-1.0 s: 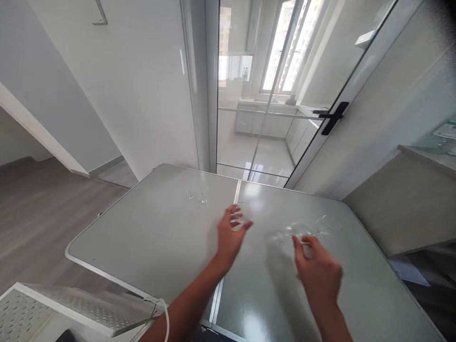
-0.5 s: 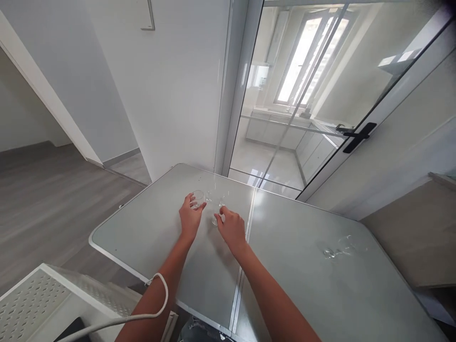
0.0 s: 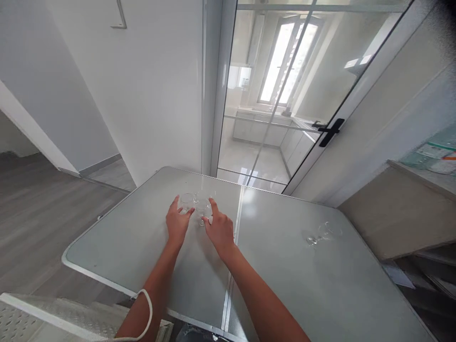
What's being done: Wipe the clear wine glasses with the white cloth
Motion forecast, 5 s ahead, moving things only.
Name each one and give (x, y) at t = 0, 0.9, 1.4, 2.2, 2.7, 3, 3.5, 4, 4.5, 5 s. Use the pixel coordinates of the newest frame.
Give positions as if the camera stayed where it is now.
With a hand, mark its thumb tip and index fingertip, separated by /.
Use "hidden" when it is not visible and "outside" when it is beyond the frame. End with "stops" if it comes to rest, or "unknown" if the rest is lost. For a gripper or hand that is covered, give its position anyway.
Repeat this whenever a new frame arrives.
clear wine glass: (322, 234) (296, 233) (183, 228) stops
white cloth: hidden hidden hidden (239, 254) (259, 243) (261, 255) (261, 267) (257, 275) (248, 270) (276, 291)
left hand: (194, 207)/(180, 195) (223, 257)/(220, 267) unknown
right hand: (206, 217)/(210, 202) (294, 228)/(300, 234) (180, 233)/(183, 234) (252, 229)/(243, 225) (273, 243)/(265, 246) (278, 244)/(273, 244) (280, 251)/(273, 249) (285, 255)/(285, 243) (262, 289)/(257, 278) (288, 282)/(297, 291)

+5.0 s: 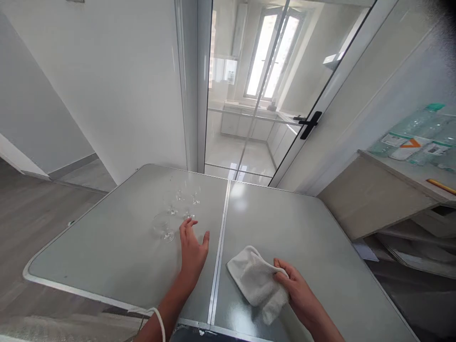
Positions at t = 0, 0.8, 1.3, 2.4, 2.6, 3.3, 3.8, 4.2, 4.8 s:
clear wine glass: (187, 209) (205, 208) (246, 231) (242, 234) (243, 232) (242, 233) (243, 238) (246, 242) (243, 234)
white cloth: (258, 281) (257, 222) (255, 238) (254, 234) (252, 234) (254, 238) (259, 246) (255, 243) (254, 236)
left hand: (205, 231)/(198, 220) (216, 208)/(209, 200) (243, 238)/(247, 228) (245, 241)/(242, 228) (242, 237)/(241, 224) (242, 238)/(242, 226) (247, 248)/(245, 237) (245, 243)/(248, 235) (241, 237)/(244, 226)
right hand: (269, 271)/(277, 279) (269, 219)/(264, 219) (256, 227)/(253, 214) (250, 242)/(247, 229) (253, 234)/(247, 221) (262, 228)/(253, 214) (264, 238)/(247, 225) (244, 242)/(246, 234) (260, 243)/(256, 214)

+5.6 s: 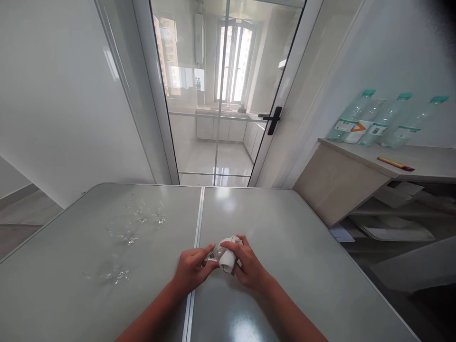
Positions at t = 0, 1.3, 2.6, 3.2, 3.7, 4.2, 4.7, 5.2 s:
clear wine glass: (220, 253) (224, 248) (229, 272) (232, 264) (215, 240) (223, 250) (236, 241) (229, 240)
white cloth: (229, 256) (242, 234) (231, 259) (240, 274) (257, 223) (234, 248) (257, 235) (238, 235)
left hand: (216, 261)/(216, 247) (221, 263)/(219, 248) (226, 279)/(222, 274) (220, 268)/(223, 258) (214, 252)/(209, 244) (221, 258)/(217, 251) (226, 261)/(226, 258) (222, 255)/(219, 265)
right hand: (228, 266)/(219, 249) (250, 232)/(245, 221) (238, 275)/(223, 255) (228, 268)/(236, 269) (256, 221)/(253, 218) (230, 253)/(226, 239) (249, 233)/(251, 228) (263, 227)/(236, 221)

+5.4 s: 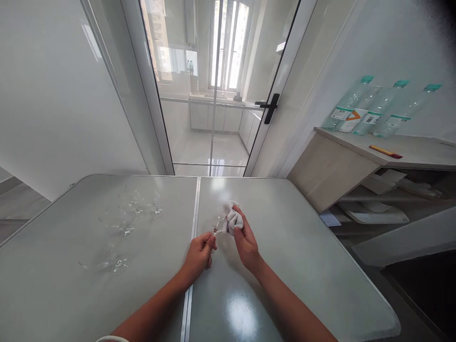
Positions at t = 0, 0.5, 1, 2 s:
clear wine glass: (222, 224) (225, 235) (210, 228) (205, 234)
white cloth: (234, 220) (232, 230) (219, 229) (217, 240)
left hand: (216, 237)/(214, 250) (215, 244)/(212, 251) (213, 236)/(213, 249) (208, 232)/(204, 220)
right hand: (236, 226)/(233, 208) (225, 231)/(223, 235) (234, 219)/(217, 219) (213, 244)/(215, 244)

